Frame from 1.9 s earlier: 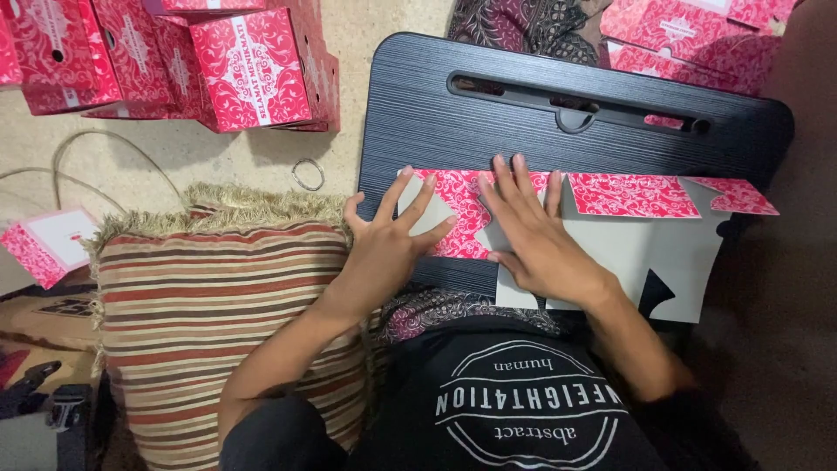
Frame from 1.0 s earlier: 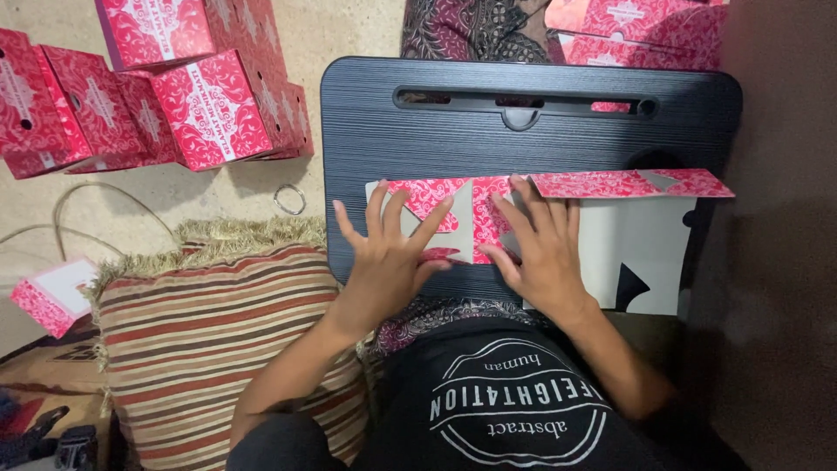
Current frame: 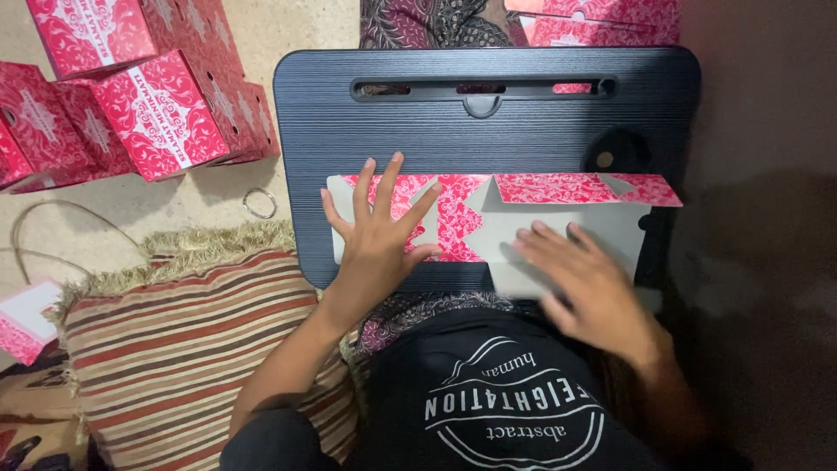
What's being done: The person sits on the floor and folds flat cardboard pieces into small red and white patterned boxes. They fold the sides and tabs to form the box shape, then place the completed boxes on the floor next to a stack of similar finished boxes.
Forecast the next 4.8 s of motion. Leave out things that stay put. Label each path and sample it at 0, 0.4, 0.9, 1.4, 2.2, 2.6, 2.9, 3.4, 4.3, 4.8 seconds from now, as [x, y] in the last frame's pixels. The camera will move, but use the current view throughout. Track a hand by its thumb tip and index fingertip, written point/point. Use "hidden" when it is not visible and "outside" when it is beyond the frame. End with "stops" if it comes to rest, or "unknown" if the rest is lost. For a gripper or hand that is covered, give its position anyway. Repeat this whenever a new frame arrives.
red and white patterned cardboard box: [504, 225] [501, 221] [499, 222] [480, 224] [484, 223] [486, 221] [475, 221] [443, 188] [441, 146] [503, 183]
left hand: [444, 250]/[440, 189] [449, 248]/[442, 188] [449, 247]/[440, 190] [414, 248]/[423, 190] [422, 249]/[424, 190] [511, 271]/[518, 241] [512, 253]/[529, 239] [507, 232]/[525, 224] [419, 201]/[411, 154] [484, 259]/[504, 235]
right hand: [541, 299]/[512, 250] [497, 260]/[531, 195] [567, 263]/[626, 198] [599, 306]/[584, 261] [604, 267]/[640, 224] [593, 279]/[601, 280] [576, 259]/[576, 247] [534, 269]/[512, 211] [552, 182]/[559, 217] [496, 269]/[511, 269]

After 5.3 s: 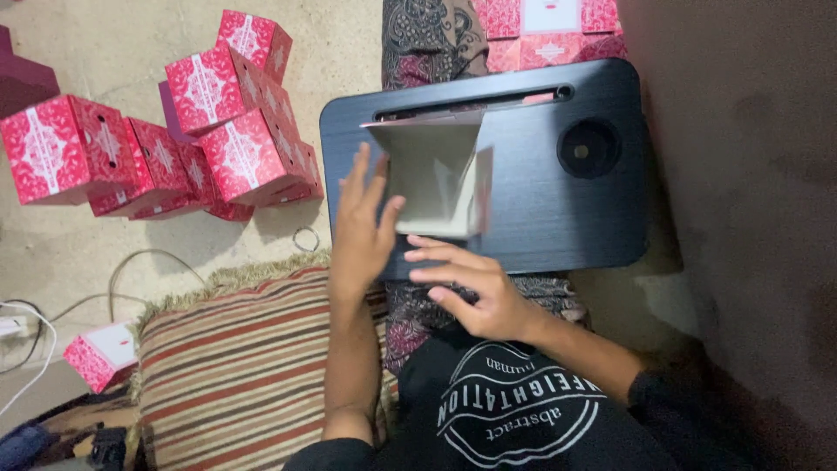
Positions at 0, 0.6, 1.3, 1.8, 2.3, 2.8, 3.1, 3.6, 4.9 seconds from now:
red and white patterned cardboard box: [432, 173] [421, 200] [470, 219] [475, 262] [476, 266] [481, 262] [475, 272] [466, 260] [493, 259]
left hand: [399, 198]/[388, 156] [451, 268]/[425, 245] [409, 247]/[415, 246] [450, 284]/[437, 264] [466, 292]/[447, 263] [465, 284]/[460, 252] [447, 269]/[440, 243] [462, 284]/[479, 272] [467, 296]/[443, 306]
right hand: [427, 290]/[405, 276] [469, 243]/[469, 233] [507, 234]/[513, 231] [507, 267]/[507, 255] [502, 276]/[500, 269] [500, 277]/[496, 263] [500, 271]/[491, 262] [484, 280]/[476, 273] [525, 252]/[517, 228]

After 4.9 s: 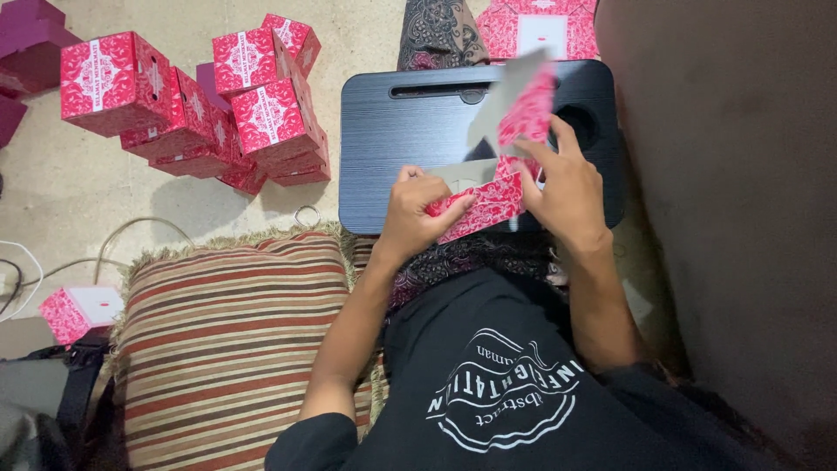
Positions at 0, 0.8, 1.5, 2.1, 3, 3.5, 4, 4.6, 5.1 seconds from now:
red and white patterned cardboard box: [494, 170] [486, 153] [466, 157] [481, 220] [475, 236] [473, 215] [468, 200] [460, 187] [452, 182]
left hand: [470, 199]/[448, 211] [467, 191]/[443, 206] [509, 229]/[502, 207] [435, 178]/[451, 167] [451, 195]/[463, 183] [428, 179]/[417, 168] [446, 183]/[438, 169] [420, 172]/[419, 144] [405, 163]/[412, 145]
right hand: [522, 170]/[516, 150] [497, 162]/[509, 145] [474, 184]/[519, 150] [512, 170]/[502, 154] [494, 193]/[475, 191] [518, 190]/[522, 156] [513, 170]/[523, 187] [507, 175]/[518, 190] [494, 176]/[502, 195]

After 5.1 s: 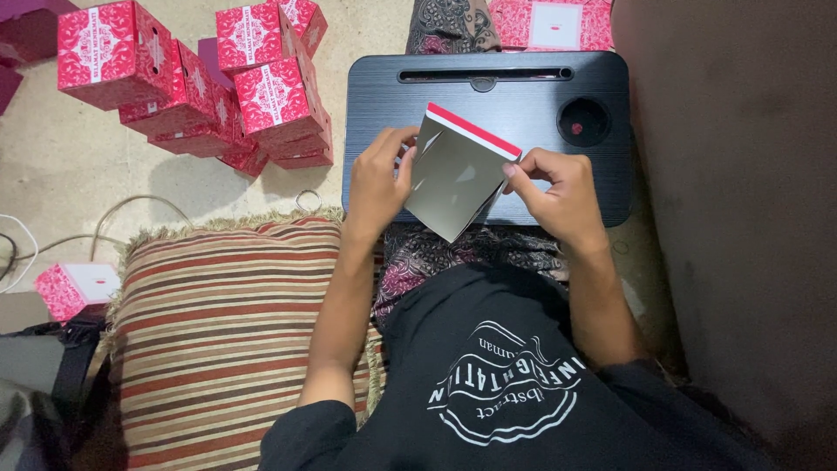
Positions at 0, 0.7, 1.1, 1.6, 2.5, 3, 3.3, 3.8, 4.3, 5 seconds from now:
red and white patterned cardboard box: [460, 170] [460, 170] [458, 169] [458, 171] [467, 150] [472, 144] [471, 142] [468, 131] [470, 126] [470, 121]
left hand: [413, 149]/[421, 131] [412, 151]/[420, 132] [415, 153]/[422, 133] [414, 156]/[421, 136] [441, 157]/[436, 153] [446, 157]/[450, 150] [447, 165]/[451, 156] [437, 166]/[442, 163] [439, 163]/[442, 160] [466, 196]/[431, 117]
right hand: [505, 166]/[512, 185] [498, 163]/[504, 187] [499, 171]/[503, 188] [496, 180]/[503, 194] [503, 163]/[511, 146] [506, 152]/[508, 145] [509, 150]/[508, 144] [499, 157]/[499, 154] [500, 157]/[500, 152] [487, 153]/[507, 112]

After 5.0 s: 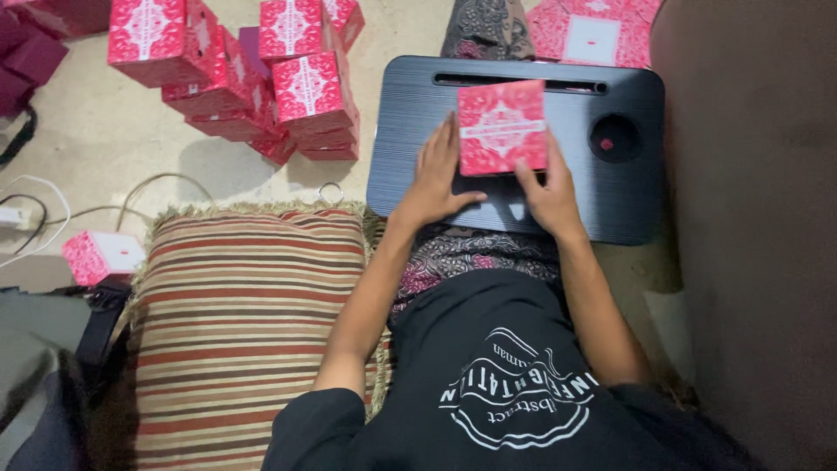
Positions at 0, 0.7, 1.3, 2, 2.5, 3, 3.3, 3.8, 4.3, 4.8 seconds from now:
red and white patterned cardboard box: [502, 128] [419, 90] [273, 43] [285, 3] [275, 3] stops
flat red patterned cardboard box blank: [592, 38] [592, 38] [592, 38] [592, 38] [592, 38] [592, 38] [592, 38] [591, 42] [592, 20] [594, 8]
left hand: [491, 202]/[465, 121] [432, 161]/[387, 94] [329, 74]/[256, 58] [325, 31]/[260, 9] [334, 15]/outside outside outside outside stops
right hand: [517, 161]/[541, 123] [535, 153]/[529, 126] [520, 161]/[513, 141] [517, 165]/[509, 151] [507, 158]/[498, 147] [495, 81]/[486, 74] outside [546, 53]/[549, 32] [560, 15]/[563, 15] [555, 18]/[564, 20]

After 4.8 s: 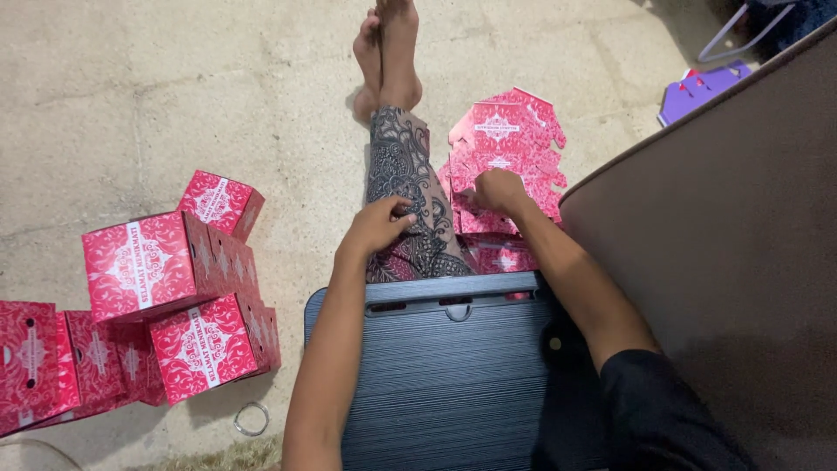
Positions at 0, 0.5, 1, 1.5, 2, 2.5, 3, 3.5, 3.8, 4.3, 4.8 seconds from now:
flat red patterned cardboard box blank: [504, 170] [492, 114] [458, 305] [455, 305] [454, 282] [535, 317] [431, 413] [459, 388] [448, 394] [446, 417] [451, 432]
left hand: [414, 219]/[413, 205] [418, 218]/[413, 206] [342, 175]/[413, 171] [407, 226]/[411, 209] [392, 268]/[381, 189] outside [431, 349]/[379, 280] [408, 327]/[391, 309] [410, 386]/[408, 389] [395, 429]/[443, 395] [414, 463]/[449, 415]
right hand: [476, 199]/[484, 197] [504, 154]/[508, 164] [437, 383]/[454, 377] [443, 399]/[412, 346] [412, 430]/[476, 301] outside [509, 413]/[474, 384] [499, 357]/[496, 335] [519, 351]/[503, 335] [465, 442]/[481, 380] [453, 453]/[436, 407]

